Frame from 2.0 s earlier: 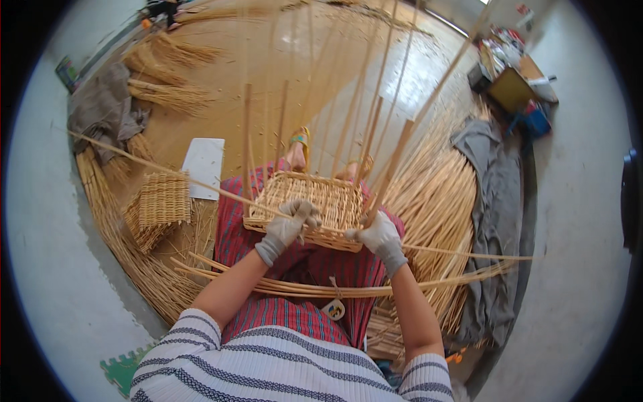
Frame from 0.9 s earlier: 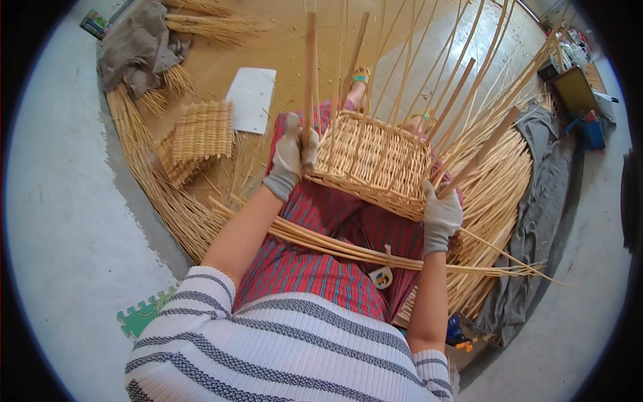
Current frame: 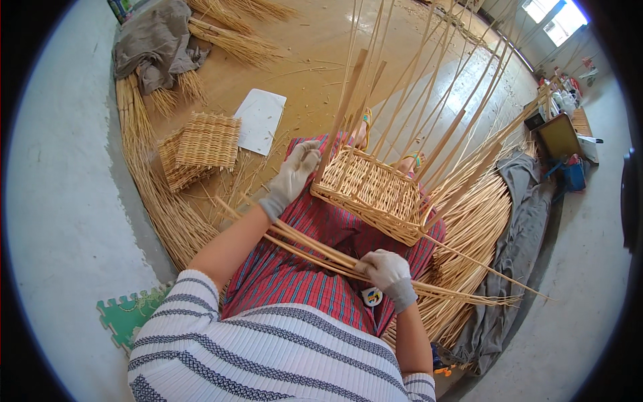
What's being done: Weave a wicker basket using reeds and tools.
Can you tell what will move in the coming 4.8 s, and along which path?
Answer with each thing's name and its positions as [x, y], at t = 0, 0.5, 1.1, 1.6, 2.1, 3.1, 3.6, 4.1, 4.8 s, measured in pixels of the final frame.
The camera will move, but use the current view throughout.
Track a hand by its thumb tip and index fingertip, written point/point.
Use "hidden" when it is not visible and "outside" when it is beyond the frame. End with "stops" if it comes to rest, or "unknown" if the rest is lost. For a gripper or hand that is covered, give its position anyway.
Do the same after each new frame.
long thin reed: [370, 271] [450, 243] [443, 243] [467, 256] [423, 84] [432, 274] [462, 234] [475, 259] [459, 161]
left hand: [304, 147]/[325, 150] [340, 222]/[340, 214] [323, 202]/[331, 174] [358, 214]/[354, 203] [365, 199]/[357, 202] [378, 202]/[357, 204] [361, 191]/[367, 199] [385, 189]/[384, 177] [399, 205]/[388, 215]
right hand: [360, 266]/[365, 264] [419, 240]/[422, 226] [427, 235]/[426, 238] [422, 236]/[423, 237] [391, 151]/[393, 130] [433, 251]/[407, 249] [438, 215]/[417, 227] [449, 248]/[453, 247] [457, 179]/[453, 165]

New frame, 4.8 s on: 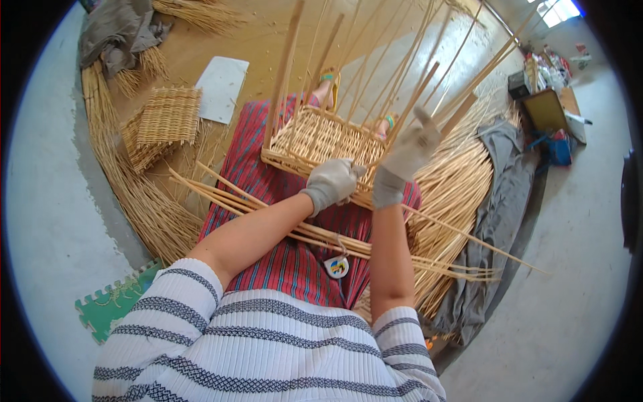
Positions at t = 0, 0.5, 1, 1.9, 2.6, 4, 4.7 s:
long thin reed: [427, 116] [467, 216] [476, 235] stops
long thin reed: hidden hidden [340, 225] [414, 202] [388, 123] [399, 132] [462, 206]
left hand: [364, 169]/[353, 180] [374, 177]/[347, 174] [282, 202]/[281, 197] [268, 156]/[271, 141] [308, 161]/[306, 161] [348, 170]/[335, 176] [349, 174]/[336, 177]
right hand: [430, 140]/[426, 125] [445, 211]/[422, 202] [319, 225]/[313, 207] [409, 196]/[410, 199] [391, 128]/[392, 125] [388, 145]/[399, 132] [434, 202]/[407, 192]

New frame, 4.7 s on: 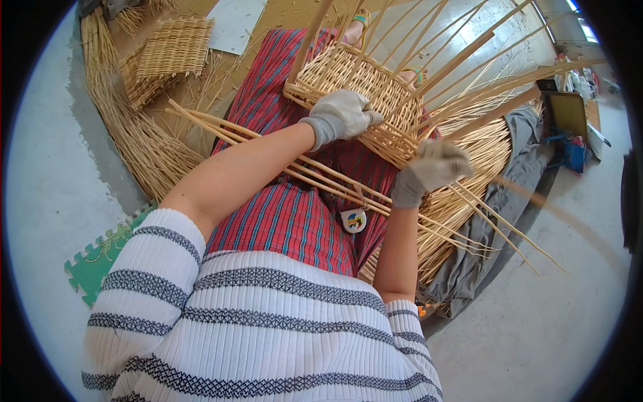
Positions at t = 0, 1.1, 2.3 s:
long thin reed: [497, 181] [496, 106] [514, 167]
left hand: [381, 119]/[363, 121] [420, 132]/[404, 131] [385, 119]/[401, 91]
right hand: [471, 169]/[443, 152] [483, 114]/[487, 99] [450, 84]/[441, 78]

